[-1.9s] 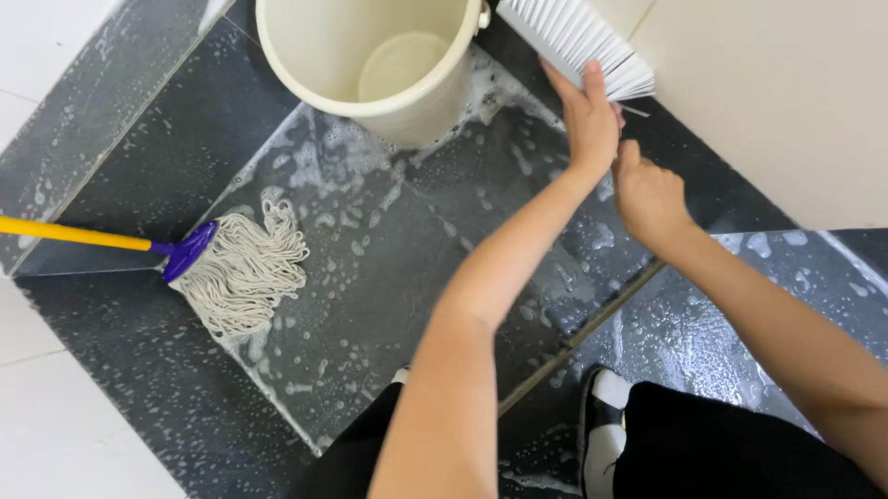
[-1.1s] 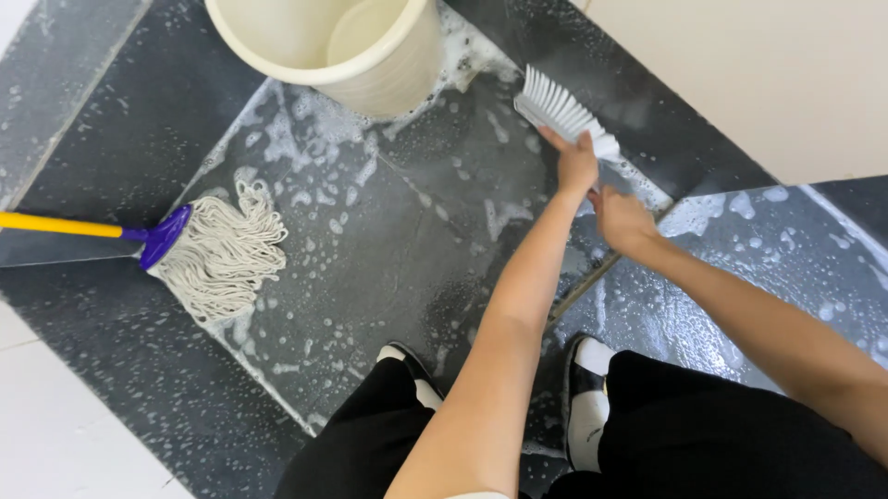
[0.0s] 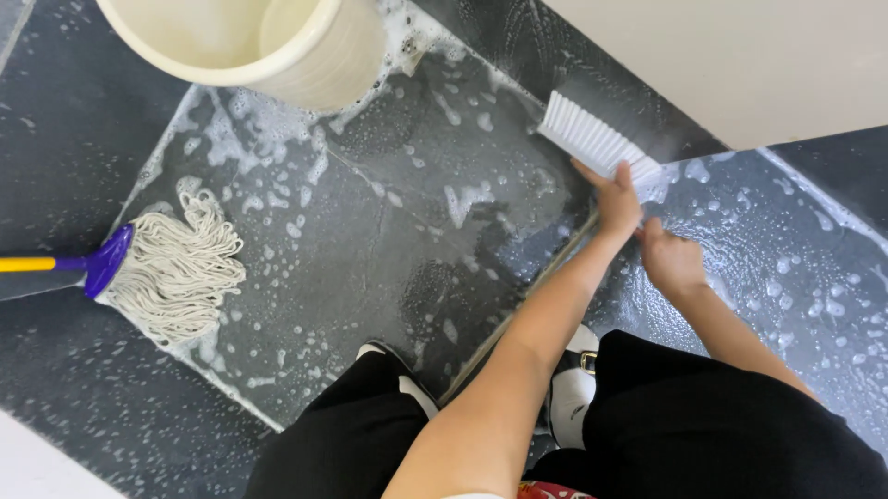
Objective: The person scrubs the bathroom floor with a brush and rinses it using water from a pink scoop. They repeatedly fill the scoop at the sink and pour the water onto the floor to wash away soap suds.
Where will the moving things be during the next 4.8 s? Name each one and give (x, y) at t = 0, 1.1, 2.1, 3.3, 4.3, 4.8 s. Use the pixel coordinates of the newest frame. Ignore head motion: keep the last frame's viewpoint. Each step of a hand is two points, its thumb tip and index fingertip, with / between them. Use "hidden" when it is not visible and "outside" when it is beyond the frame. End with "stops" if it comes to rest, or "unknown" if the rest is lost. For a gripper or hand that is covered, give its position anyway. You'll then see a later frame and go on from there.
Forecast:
grey scrub brush with white bristles: (599, 148) (453, 41) hidden hidden (363, 106) (485, 95)
cream plastic bucket: (247, 42) (255, 51) (133, 119) stops
left hand: (620, 163)/(571, 161) outside outside outside (426, 107)/(388, 102) (491, 164)/(479, 118)
right hand: (638, 232)/(654, 237) (489, 92)/(498, 119) (417, 2)/outside (416, 3)/outside (446, 139)/(455, 149) (500, 218)/(508, 221)

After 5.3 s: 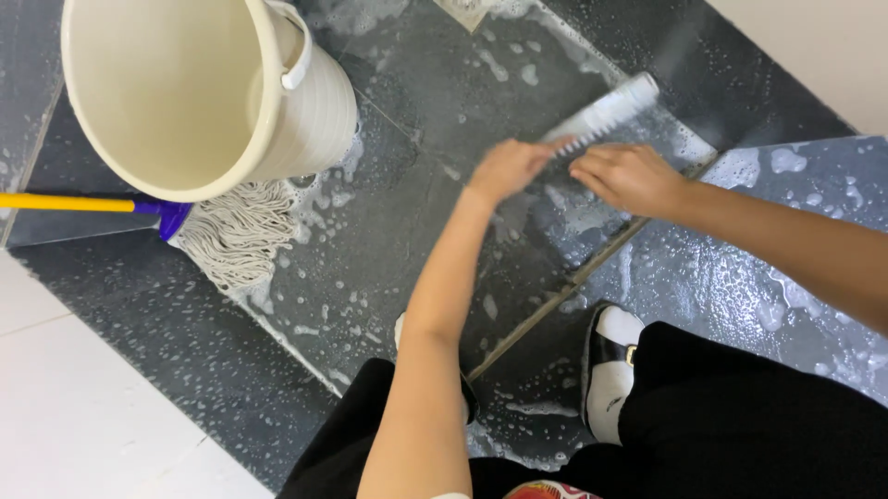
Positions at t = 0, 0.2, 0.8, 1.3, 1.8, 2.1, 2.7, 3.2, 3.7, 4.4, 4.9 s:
grey scrub brush with white bristles: (599, 118) (511, 46) (534, 74) (485, 33) (390, 71) (427, 66) (526, 51) (636, 113) outside outside outside
left hand: (546, 161)/(556, 155) (489, 102)/(507, 72) (501, 114)/(504, 93) (477, 79)/(475, 54) (421, 106)/(395, 88) (463, 79)/(436, 44) (539, 113)/(553, 109) (706, 165)/(705, 136) outside outside outside
right hand: (580, 176)/(582, 170) (587, 178)/(589, 172) (587, 172)/(590, 165) (584, 181)/(587, 175) (580, 183)/(582, 177) (577, 194)/(580, 187) (591, 145)/(584, 133) (700, 199)/(720, 151) outside outside outside

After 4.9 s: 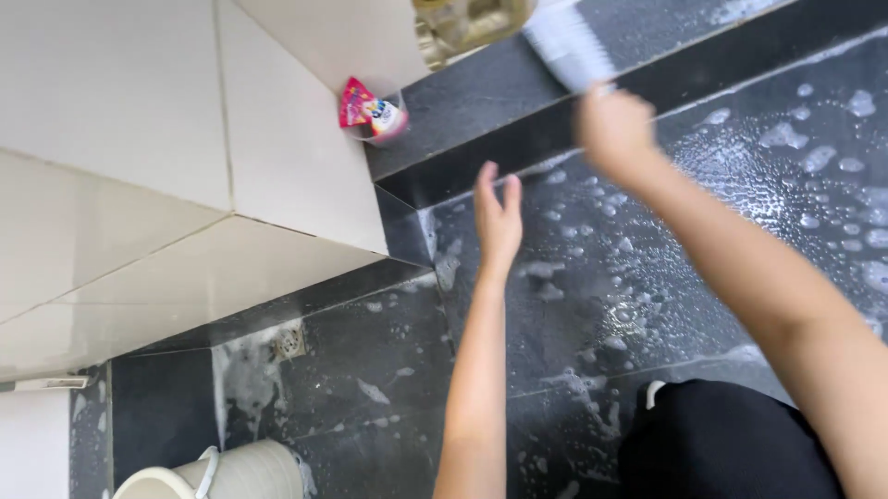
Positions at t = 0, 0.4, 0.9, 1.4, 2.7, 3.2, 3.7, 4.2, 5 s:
grey scrub brush with white bristles: (573, 50) (616, 66) (480, 188) (475, 158) (683, 104) (763, 64) (675, 105) (601, 140) (504, 200)
left hand: (511, 182)/(488, 168) (487, 184)/(455, 176) (449, 203)/(403, 213) (487, 192)/(440, 191) (637, 147)/(608, 166) (764, 74)/(723, 86) (788, 55)/(750, 73) (579, 206)/(590, 219) (450, 196)/(480, 191)
right hand: (591, 112)/(604, 110) (641, 91)/(644, 85) (546, 184)/(522, 165) (545, 171)/(507, 155) (643, 140)/(625, 137) (787, 63)/(761, 63) (772, 64)/(756, 64) (588, 175)/(579, 183) (547, 235)/(543, 220)

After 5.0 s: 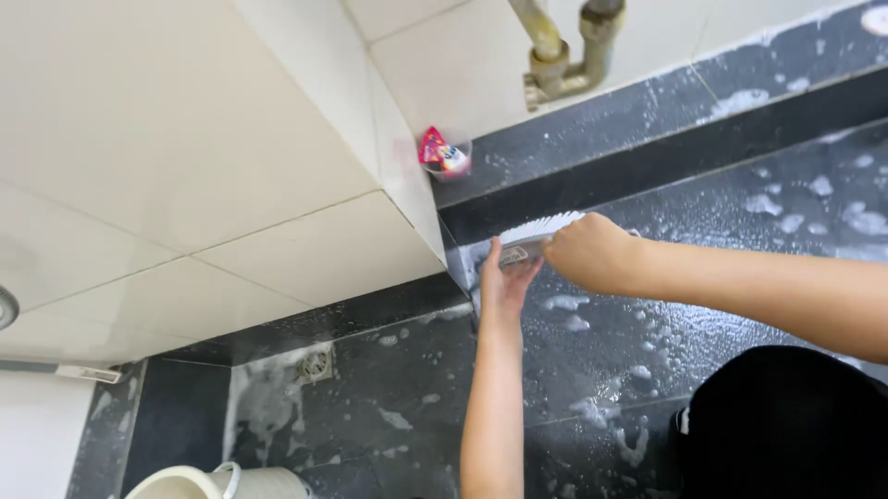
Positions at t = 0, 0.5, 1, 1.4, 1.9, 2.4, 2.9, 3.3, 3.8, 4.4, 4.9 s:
grey scrub brush with white bristles: (536, 240) (476, 263) (442, 145) hidden outside outside outside outside outside outside outside
left hand: (489, 237)/(510, 238) (449, 287)/(459, 285) (374, 233)/(382, 246) unknown
right hand: (573, 260)/(569, 250) (517, 258)/(489, 241) outside unknown

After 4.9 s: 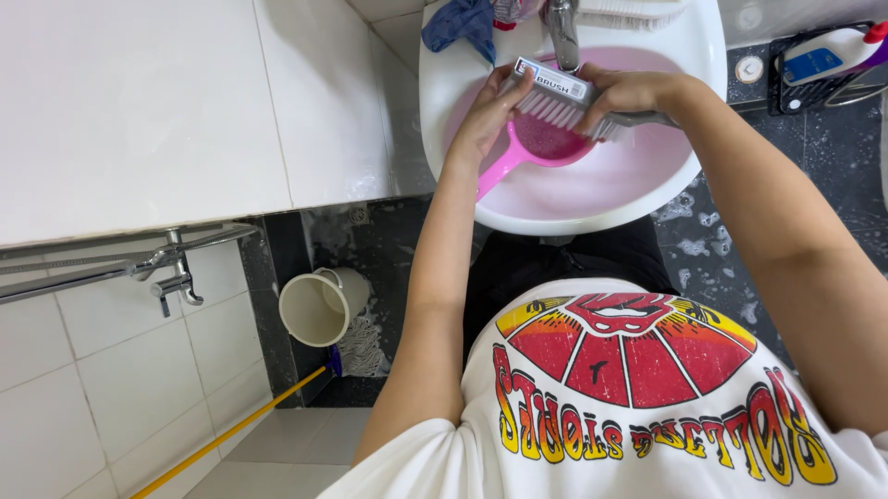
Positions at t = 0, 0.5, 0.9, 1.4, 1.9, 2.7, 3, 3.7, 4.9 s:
grey scrub brush with white bristles: (566, 100) (541, 97) (553, 87) (562, 89) (603, 86) (596, 95) (589, 94) (540, 79) (562, 75)
left hand: (525, 73)/(526, 70) (505, 79)/(493, 80) (528, 102)/(501, 85) (574, 92)/(563, 98) (543, 62)/(574, 74) (558, 84)/(565, 80) (567, 90)/(575, 89) (511, 82)/(516, 83) (567, 82)/(569, 83)
right hand: (580, 132)/(575, 89) (541, 100)/(559, 99) (563, 85)/(591, 80) (584, 94)/(604, 94) (622, 96)/(632, 63) (609, 100)/(617, 68) (603, 90)/(613, 82) (555, 117)/(582, 66) (585, 132)/(601, 63)

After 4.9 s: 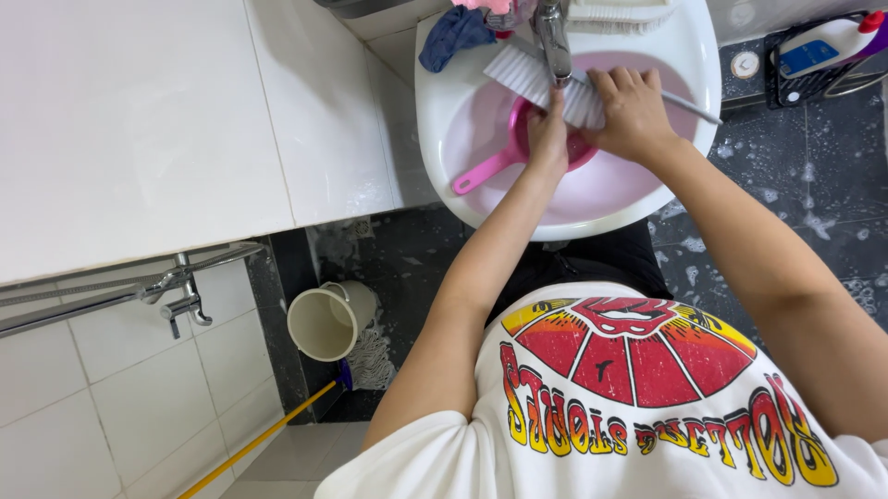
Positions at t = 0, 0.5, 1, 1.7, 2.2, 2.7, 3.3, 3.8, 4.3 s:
grey scrub brush with white bristles: (555, 83) (607, 105) (567, 121) (598, 116) (545, 89) (576, 84) (610, 86) (532, 87) (572, 103)
left hand: (561, 89)/(563, 90) (534, 88)/(556, 92) (543, 113)/(557, 108) (543, 93)/(539, 95) (497, 89)/(481, 84) (538, 83)/(516, 70) (562, 88)/(549, 65) (484, 97)/(479, 80) (516, 108)/(512, 98)
right hand: (581, 137)/(593, 70) (648, 155)/(624, 84) (590, 129)/(596, 114) (659, 115)/(614, 96) (591, 77)/(576, 60) (592, 110)/(598, 53) (621, 114)/(637, 65) (544, 113)/(581, 40) (603, 134)/(613, 77)

